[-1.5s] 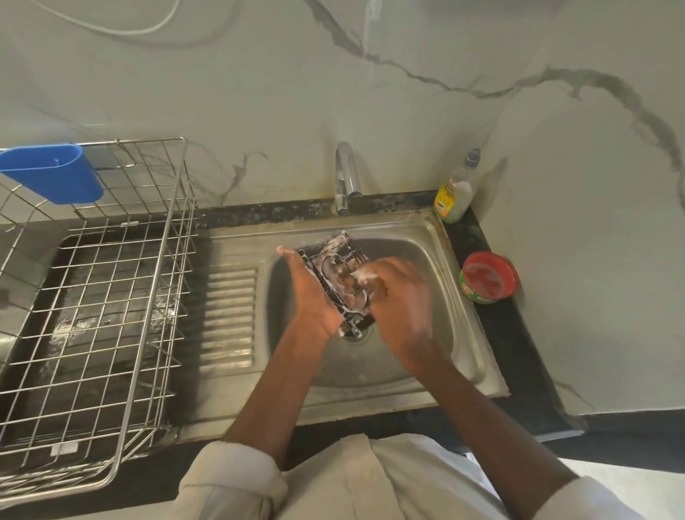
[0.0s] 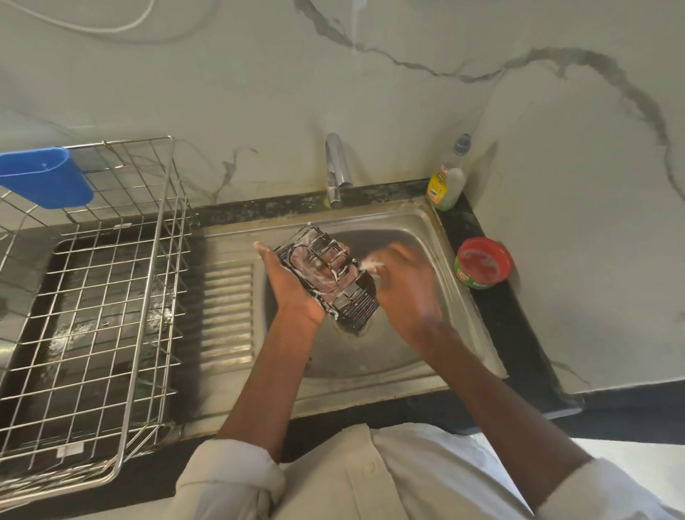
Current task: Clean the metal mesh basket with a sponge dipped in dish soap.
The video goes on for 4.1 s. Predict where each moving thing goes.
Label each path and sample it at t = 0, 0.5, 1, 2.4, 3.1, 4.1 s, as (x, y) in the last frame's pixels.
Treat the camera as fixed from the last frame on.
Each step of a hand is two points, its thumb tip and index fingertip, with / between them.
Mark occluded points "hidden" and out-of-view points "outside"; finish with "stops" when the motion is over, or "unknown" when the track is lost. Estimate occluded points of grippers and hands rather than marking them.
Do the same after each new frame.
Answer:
black wire mesh basket: (329, 279) (349, 291) (366, 295) (367, 295) (374, 282) (378, 290)
small soapy green sponge: (370, 266) (378, 267) (373, 247) (374, 276) (388, 285) (344, 259)
left hand: (260, 244)/(323, 240) (293, 244)/(336, 249) (301, 241)/(365, 253) (309, 256)/(340, 245) (313, 258)/(332, 240) (314, 233)/(373, 244)
right hand: (389, 274)/(373, 262) (384, 270)/(373, 253) (382, 249)/(369, 238) (393, 282)/(377, 269) (394, 291)/(380, 278) (366, 254)/(351, 251)

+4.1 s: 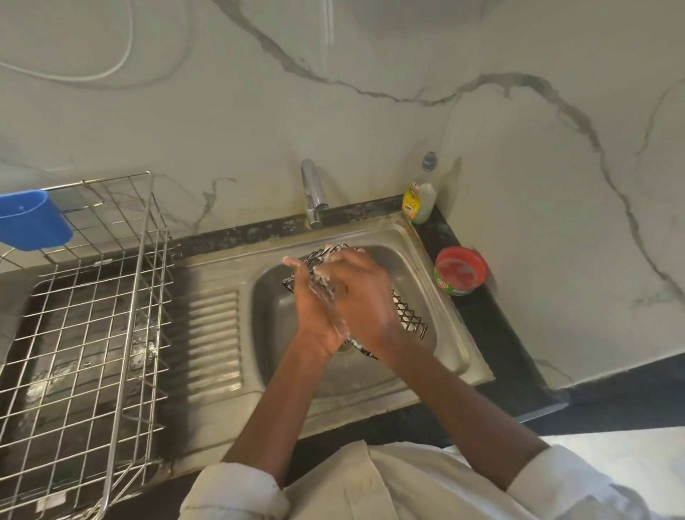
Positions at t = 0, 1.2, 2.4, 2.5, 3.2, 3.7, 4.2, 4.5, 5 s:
black wire mesh basket: (361, 303) (362, 294) (353, 296) (351, 295) (357, 299) (359, 298) (354, 298) (378, 305) (347, 297)
small soapy green sponge: (324, 276) (336, 282) (380, 279) (382, 277) (376, 281) (396, 277) (393, 282) (334, 259) (360, 301)
left hand: (294, 253)/(352, 260) (290, 254)/(333, 255) (292, 255)/(323, 255) (292, 253)/(325, 255) (289, 261)/(319, 264) (286, 263)/(317, 262) (286, 266)/(315, 261) (306, 268)/(340, 266) (281, 258)/(309, 260)
right hand: (345, 269)/(330, 268) (348, 290)/(335, 272) (376, 285)/(378, 263) (383, 281)/(384, 258) (387, 289)/(374, 275) (407, 291)/(393, 268) (407, 292)/(393, 277) (347, 265)/(335, 256) (389, 298)/(364, 281)

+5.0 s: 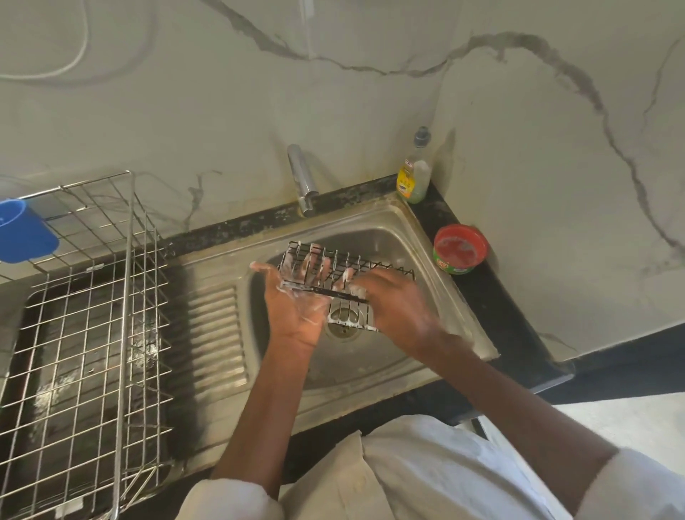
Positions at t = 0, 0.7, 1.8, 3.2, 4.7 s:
black wire mesh basket: (345, 286) (359, 294) (313, 280) (309, 297) (302, 298)
small soapy green sponge: (359, 289) (396, 276) (325, 268) (339, 283) (307, 311)
left hand: (272, 252)/(303, 251) (304, 250)/(317, 249) (264, 255)/(319, 243) (262, 277)/(291, 260) (252, 274)/(294, 274)
right hand: (388, 284)/(361, 269) (400, 274)/(394, 270) (335, 282)/(317, 271) (349, 297)/(330, 285) (323, 305)/(302, 305)

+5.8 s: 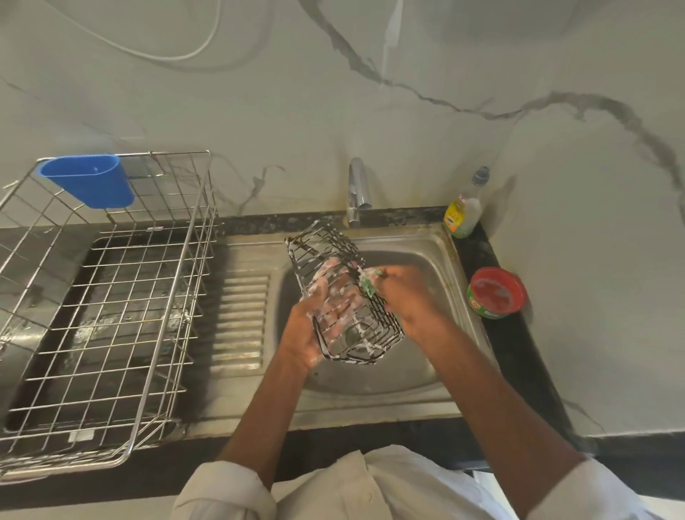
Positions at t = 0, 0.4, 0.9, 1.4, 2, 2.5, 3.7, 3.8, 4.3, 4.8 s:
black wire mesh basket: (344, 295) (341, 294) (353, 303) (353, 295) (353, 298) (347, 306) (348, 288) (347, 287) (360, 291) (358, 290)
small soapy green sponge: (369, 281) (370, 279) (369, 295) (391, 267) (351, 290) (356, 297) (372, 294) (376, 293) (329, 303) (339, 302)
left hand: (337, 293)/(345, 284) (316, 284)/(318, 284) (301, 264)/(303, 267) (309, 280)/(311, 277) (306, 284)/(307, 282) (299, 295)/(302, 289) (295, 295)/(299, 290) (293, 296)/(298, 290) (305, 294)/(310, 289) (300, 294)/(304, 289)
right hand: (374, 277)/(364, 276) (370, 279)/(362, 279) (368, 296)/(360, 296) (395, 270)/(388, 260) (354, 291)/(348, 278) (357, 290)/(352, 291) (372, 297)/(365, 282) (366, 299)/(364, 287) (335, 307)/(325, 300) (358, 302)/(349, 292)

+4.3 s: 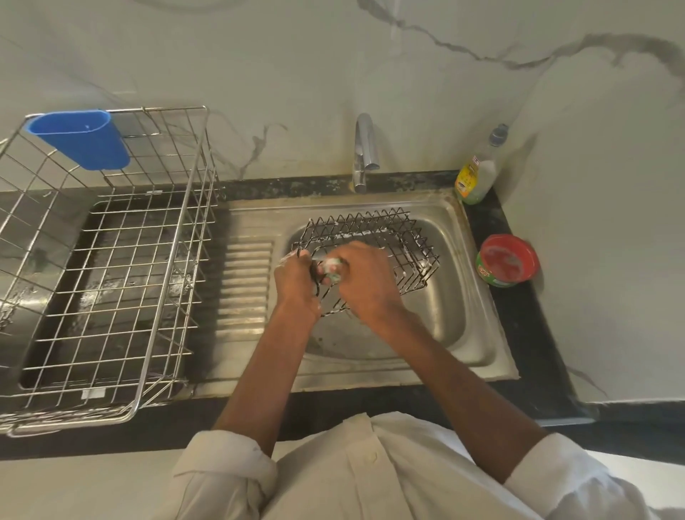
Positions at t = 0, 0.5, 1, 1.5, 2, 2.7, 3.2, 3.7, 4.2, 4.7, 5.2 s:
black wire mesh basket: (365, 257) (363, 255) (371, 260) (372, 255) (363, 259) (362, 258) (359, 252) (363, 254) (380, 251) stops
small soapy green sponge: (333, 268) (343, 267) (377, 251) (370, 253) (434, 255) (358, 282) (393, 241) (428, 258) (369, 239) (373, 240) (360, 246)
left hand: (309, 260)/(314, 254) (304, 259)/(307, 254) (309, 257)/(313, 251) (310, 254)/(314, 248) (300, 254)/(304, 249) (313, 235)/(308, 245) (315, 230)/(309, 237) (315, 233)/(310, 240) (315, 222)/(322, 232) (302, 218)/(332, 230) (298, 217)/(329, 231)
right hand: (339, 273)/(329, 265) (363, 268)/(354, 257) (384, 256)/(375, 244) (386, 259)/(376, 250) (442, 267)/(435, 249) (382, 292)/(370, 273) (396, 254)/(389, 238) (440, 266)/(433, 250) (374, 246)/(363, 235) (373, 246)/(362, 236) (371, 249)/(360, 241)

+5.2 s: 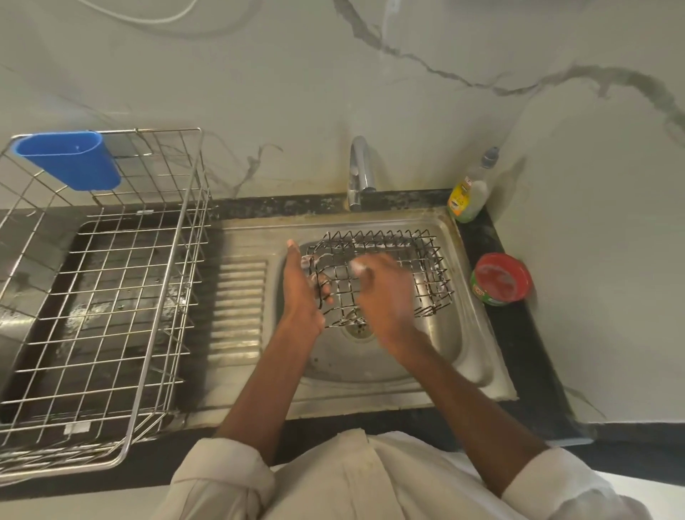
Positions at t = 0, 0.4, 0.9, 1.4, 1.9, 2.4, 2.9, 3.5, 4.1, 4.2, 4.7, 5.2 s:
black wire mesh basket: (377, 277) (370, 274) (370, 273) (367, 276) (375, 279) (371, 278) (373, 281) (375, 279) (372, 284) (379, 285) (377, 288) (390, 291)
small soapy green sponge: (358, 269) (416, 263) (450, 256) (439, 251) (378, 254) (359, 259) (392, 265) (448, 249) (431, 252) (415, 248) (422, 246) (370, 253)
left hand: (295, 241)/(326, 255) (296, 243)/(313, 256) (296, 248)/(311, 259) (297, 249)/(312, 260) (294, 249)/(319, 257) (288, 244)/(321, 255) (291, 250)/(317, 257) (294, 250)/(319, 261) (294, 250)/(320, 261) (301, 247)/(327, 261) (301, 248)/(324, 259) (307, 248)/(332, 261)
right hand: (369, 272)/(358, 264) (432, 269)/(421, 259) (455, 266)/(447, 254) (451, 260)/(445, 247) (389, 259)/(384, 247) (362, 261)/(360, 252) (387, 272)/(382, 263) (449, 255)/(444, 247) (435, 262)/(430, 250) (422, 263)/(416, 248) (430, 253)/(426, 243) (380, 259)/(371, 247)

